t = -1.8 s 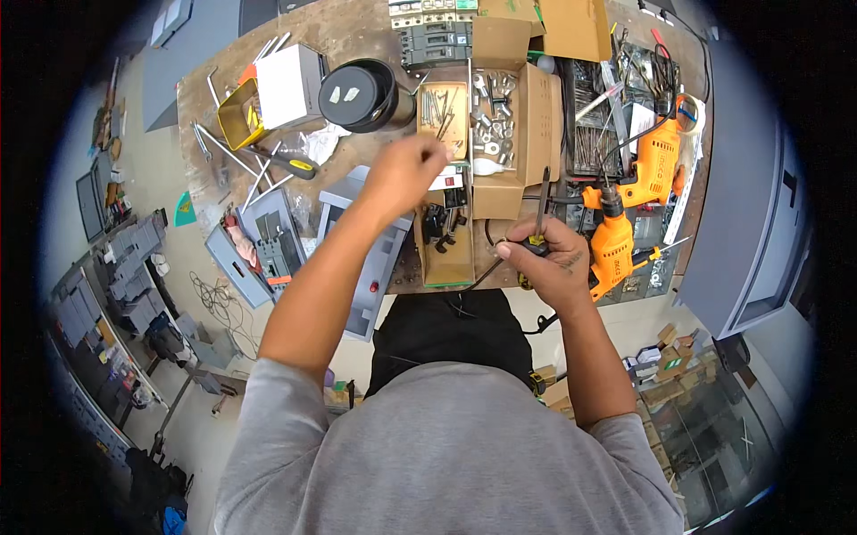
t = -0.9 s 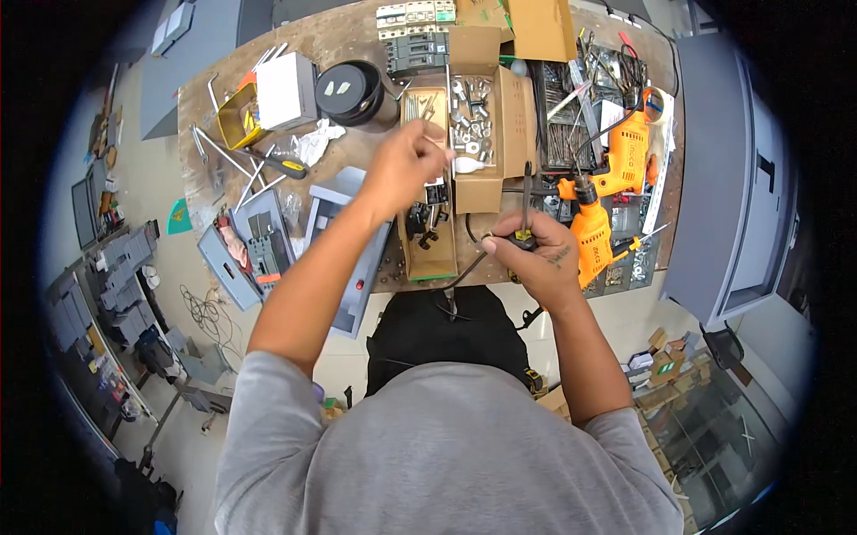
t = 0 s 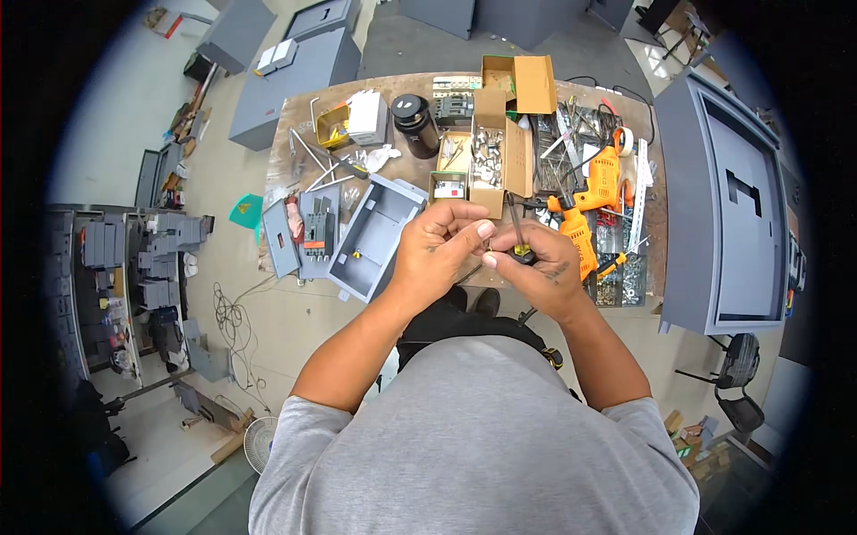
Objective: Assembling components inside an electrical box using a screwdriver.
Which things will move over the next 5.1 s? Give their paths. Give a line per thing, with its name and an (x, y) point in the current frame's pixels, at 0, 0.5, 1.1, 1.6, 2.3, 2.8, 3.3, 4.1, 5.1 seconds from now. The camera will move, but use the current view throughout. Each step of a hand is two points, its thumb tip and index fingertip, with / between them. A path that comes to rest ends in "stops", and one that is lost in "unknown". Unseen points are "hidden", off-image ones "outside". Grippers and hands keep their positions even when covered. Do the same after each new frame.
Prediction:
black and yellow screwdriver: (520, 242) (515, 228) (492, 246) (501, 260) (491, 302) (486, 340) (454, 345) (455, 345) (445, 331)
small metal terminal lug with screw: (486, 245) (481, 238) (473, 244) (472, 260) (459, 297) (457, 325) (436, 315) (442, 300) (437, 295)
left hand: (482, 226)/(485, 217) (477, 227)/(480, 214) (465, 247)/(467, 234) (462, 267)/(467, 255) (456, 302)/(463, 294) (457, 329)/(464, 325) (438, 319)/(440, 319) (443, 298)/(447, 299) (438, 294)/(442, 294)
right hand: (492, 262)/(497, 252) (486, 244)/(491, 235) (484, 250)/(490, 238) (481, 270)/(490, 255) (468, 295)/(473, 294) (469, 323)/(474, 331) (446, 319)/(448, 325) (454, 373)/(465, 343) (448, 367)/(449, 333)

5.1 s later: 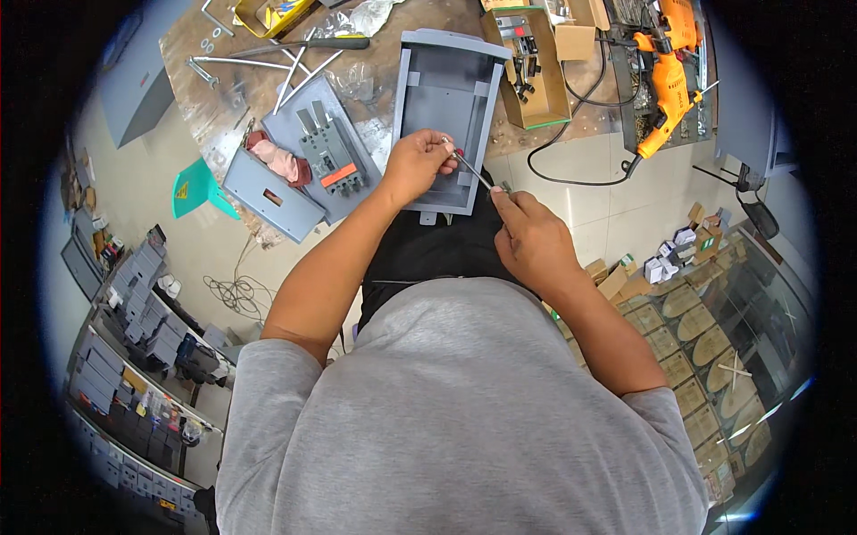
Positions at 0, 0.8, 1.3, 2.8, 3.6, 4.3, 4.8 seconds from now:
black and yellow screwdriver: (491, 189) (478, 188) (464, 189) (475, 178) (480, 173) (485, 167) (491, 168)
left hand: (450, 144)/(452, 142) (438, 141)/(441, 143) (440, 147)/(439, 151) (456, 147)/(453, 148) (472, 145)/(468, 146) (480, 144)/(474, 146) (483, 143)/(477, 146)
right hand: (510, 227)/(498, 190) (486, 217)/(488, 192) (464, 217)/(464, 202) (471, 210)/(480, 190) (480, 200)/(501, 187) (483, 192)/(506, 178) (495, 189)/(508, 175)

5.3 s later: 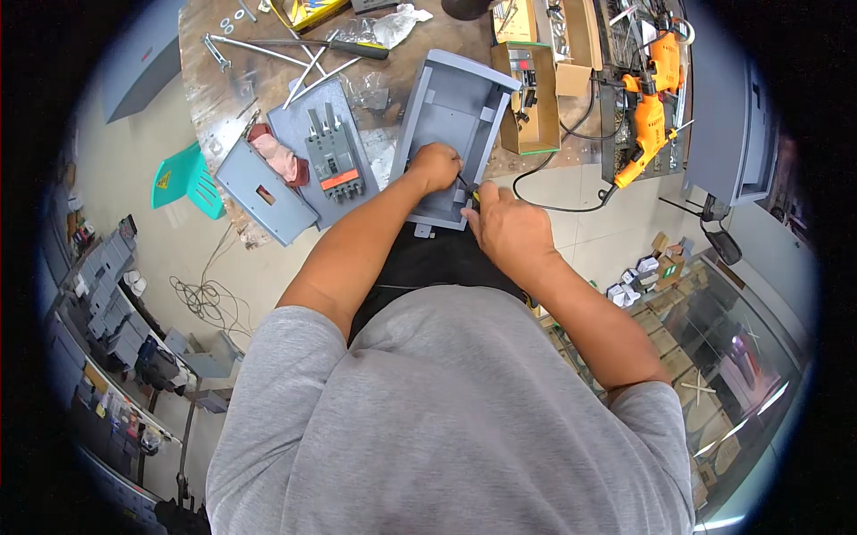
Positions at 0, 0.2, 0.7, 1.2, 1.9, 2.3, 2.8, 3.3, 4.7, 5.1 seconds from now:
black and yellow screwdriver: (471, 194) (473, 189) (472, 186) (471, 190) (477, 191) (480, 187) (481, 185) (484, 187) (498, 200) (497, 205)
left hand: (462, 164)/(454, 166) (462, 163)/(454, 164) (461, 163)/(456, 164) (458, 163)/(451, 166) (461, 162)/(455, 163) (461, 162)/(456, 162) (460, 161)/(454, 161) (467, 162)/(461, 164) (475, 189)/(475, 199) (479, 194)/(478, 204)
right hand: (476, 218)/(492, 204) (482, 211)/(491, 198) (487, 210)/(489, 199) (484, 213)/(489, 198) (473, 211)/(499, 204) (476, 205)/(503, 202) (483, 201)/(503, 197) (488, 199)/(496, 185) (505, 211)/(509, 203) (501, 212)/(501, 206)

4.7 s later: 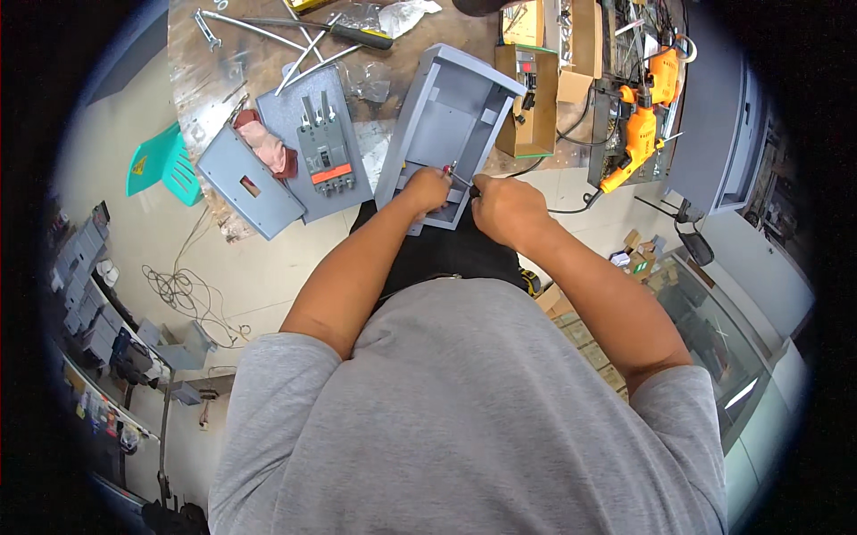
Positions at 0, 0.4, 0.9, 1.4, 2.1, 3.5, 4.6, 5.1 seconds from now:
black and yellow screwdriver: (473, 190) (472, 195) (470, 195) (503, 168) (517, 185) (509, 162) (477, 239) (513, 268)
grey metal electrical box: (445, 136) (445, 140) (444, 140) (440, 133) (427, 130) (354, 133) (413, 190) (413, 190)
small metal terminal lug with screw: (453, 169) (453, 170) (453, 170) (451, 164) (440, 158) hidden (428, 180) (428, 180)
left hand: (448, 176)/(447, 186) (452, 181)/(451, 191) (449, 182)/(446, 194) (453, 170)/(442, 181) (444, 159)/(426, 173) (350, 160)/(336, 164) (398, 261)/(396, 262) (425, 247)/(422, 246)
right hand: (479, 201)/(483, 193) (476, 203)/(475, 197) (475, 203)/(474, 186) (510, 179)/(507, 159) (521, 206)/(523, 177) (510, 185)/(510, 158) (481, 246)/(476, 240) (498, 283)/(497, 279)

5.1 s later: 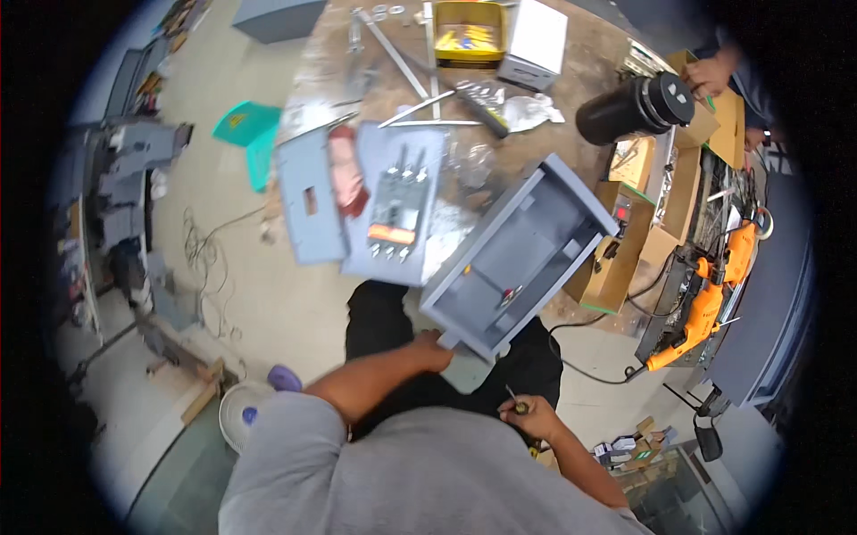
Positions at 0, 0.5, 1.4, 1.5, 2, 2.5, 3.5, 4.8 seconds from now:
black and yellow screwdriver: (518, 405) (479, 426) (558, 310) (552, 299) (537, 299) (527, 307) (557, 319) (585, 248)
grey metal electrical box: (517, 257) (517, 257) (517, 257) (517, 257) (517, 257) (517, 257) (517, 257) (513, 212)
grey circuit breaker with orange label: (398, 209) (398, 209) (398, 209) (373, 58) (358, 31) (448, 85) (386, 115) (335, 158)
left hand: (442, 349)/(439, 346) (397, 363)/(398, 353) (380, 158)/(362, 143) (363, 85)/(329, 62) (375, 96)/(327, 23) (463, 142)/(452, 76) (411, 170)/(383, 71) (343, 167)/(302, 110)
right hand: (497, 414)/(498, 410) (463, 428)/(474, 419) (539, 312)/(535, 301) (535, 301)/(531, 292) (519, 295)/(515, 287) (507, 305)/(505, 295) (543, 309)/(534, 302) (561, 247)/(590, 196)

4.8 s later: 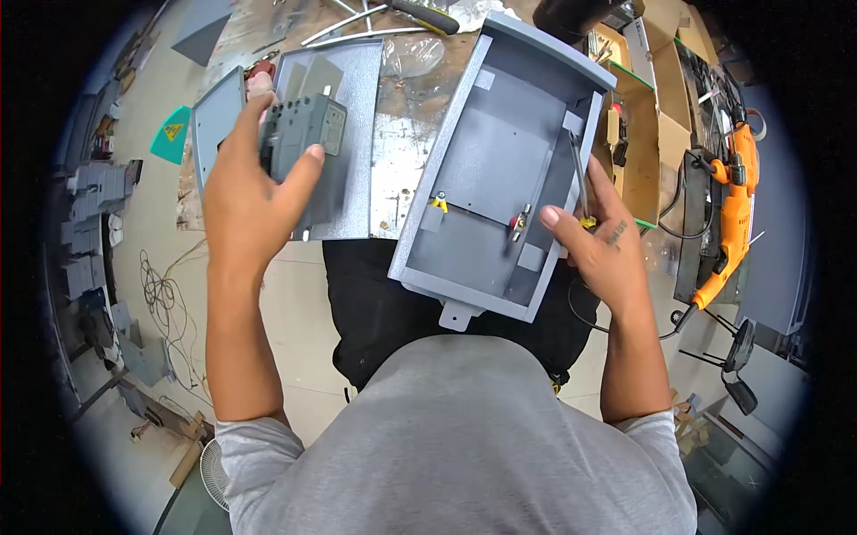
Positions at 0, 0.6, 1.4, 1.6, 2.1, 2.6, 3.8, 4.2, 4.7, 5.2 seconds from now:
black and yellow screwdriver: (585, 211) (611, 258) (397, 282) (394, 292) (407, 257) (416, 245) (440, 253) stops
grey circuit breaker with orange label: (304, 154) (308, 171) stops
long thin silver screw: hidden hidden hidden hidden hidden (614, 123) (573, 153) (565, 156) (571, 153) (560, 153)
left hand: (310, 151)/(268, 98) (386, 194)/(338, 122) (386, 241)/(423, 285) (383, 249)/(421, 290) (386, 218)/(446, 259) (394, 211)/(461, 255) (433, 211)/(485, 262) (433, 209)/(484, 263) (436, 204)/(486, 259) (430, 197)/(479, 250)
right hand: (559, 212)/(578, 157) (593, 260)/(603, 212) (592, 61)/(600, 57) (586, 75)/(597, 73) (620, 67)/(627, 63) (659, 124)/(649, 116) (590, 160)/(583, 146) (582, 153)/(597, 150) (577, 152)/(600, 150) (572, 145)/(600, 154)

